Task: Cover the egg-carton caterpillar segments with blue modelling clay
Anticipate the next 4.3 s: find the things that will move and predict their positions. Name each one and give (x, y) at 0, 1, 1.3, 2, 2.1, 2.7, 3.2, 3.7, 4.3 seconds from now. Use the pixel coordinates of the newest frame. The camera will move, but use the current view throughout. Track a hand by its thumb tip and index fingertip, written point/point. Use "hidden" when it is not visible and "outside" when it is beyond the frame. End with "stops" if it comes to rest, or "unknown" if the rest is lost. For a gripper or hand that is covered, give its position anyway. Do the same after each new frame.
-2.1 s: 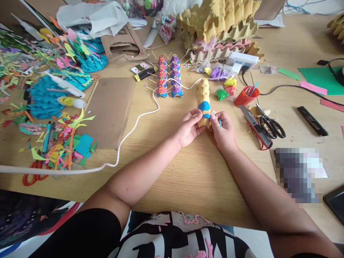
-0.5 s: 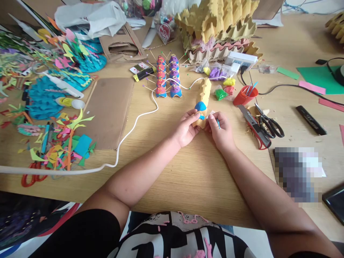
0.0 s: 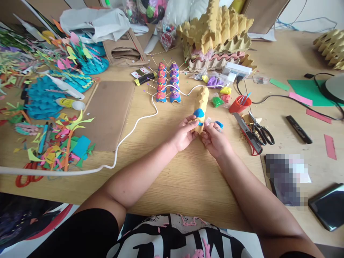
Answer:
yellow egg-carton strip with blue clay: (201, 110) (205, 107) (201, 104) (203, 100) (202, 99) (199, 100) stops
right hand: (204, 120)/(211, 129) (205, 121)/(212, 129) (202, 121)/(210, 129) (202, 122)/(210, 129) (204, 121)/(210, 129) (202, 123)/(209, 129) (201, 123)/(210, 130) (198, 123)/(208, 130) (201, 122)/(209, 129)

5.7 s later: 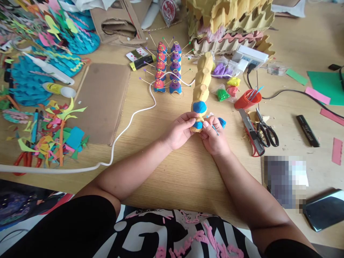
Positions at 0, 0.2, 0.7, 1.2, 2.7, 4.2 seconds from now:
yellow egg-carton strip with blue clay: (202, 92) (200, 93) (200, 92) (199, 93) (199, 94) (197, 100)

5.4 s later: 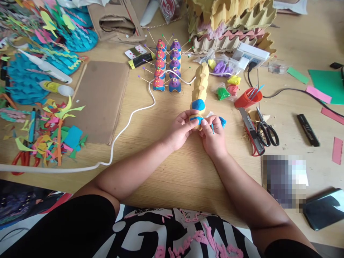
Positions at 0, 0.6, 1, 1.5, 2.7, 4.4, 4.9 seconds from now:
yellow egg-carton strip with blue clay: (200, 95) (204, 87) (209, 83) (208, 81) (205, 82) (206, 84) (208, 84)
left hand: (200, 119)/(197, 113) (205, 126)/(199, 117) (199, 122)/(195, 118) (202, 124)/(194, 119) (197, 116)/(192, 116) stops

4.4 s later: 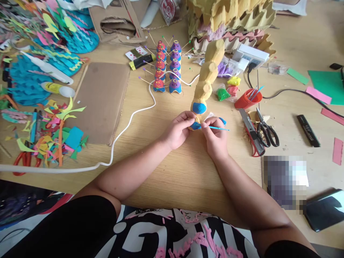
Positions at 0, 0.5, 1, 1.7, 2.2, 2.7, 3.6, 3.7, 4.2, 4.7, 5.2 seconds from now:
yellow egg-carton strip with blue clay: (206, 85) (208, 85) (208, 86) (211, 87) (214, 87) (215, 87) (213, 89) (212, 88) (207, 86) (211, 88) (206, 86)

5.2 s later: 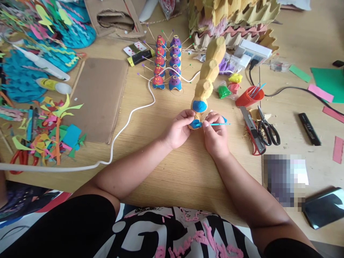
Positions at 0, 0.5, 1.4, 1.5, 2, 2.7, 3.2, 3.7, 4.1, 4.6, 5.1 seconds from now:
yellow egg-carton strip with blue clay: (207, 82) (205, 81) (208, 79) (208, 79) (213, 82) (207, 82) (206, 80) (206, 77) (205, 74) (203, 69) (202, 68)

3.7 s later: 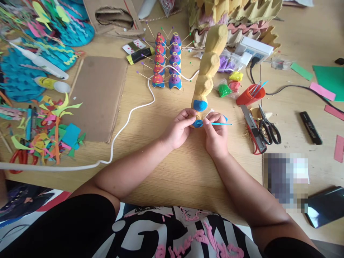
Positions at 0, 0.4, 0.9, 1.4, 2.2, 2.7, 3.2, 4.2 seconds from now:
yellow egg-carton strip with blue clay: (207, 75) (205, 72) (203, 66) (203, 66) (201, 67) (199, 67) stops

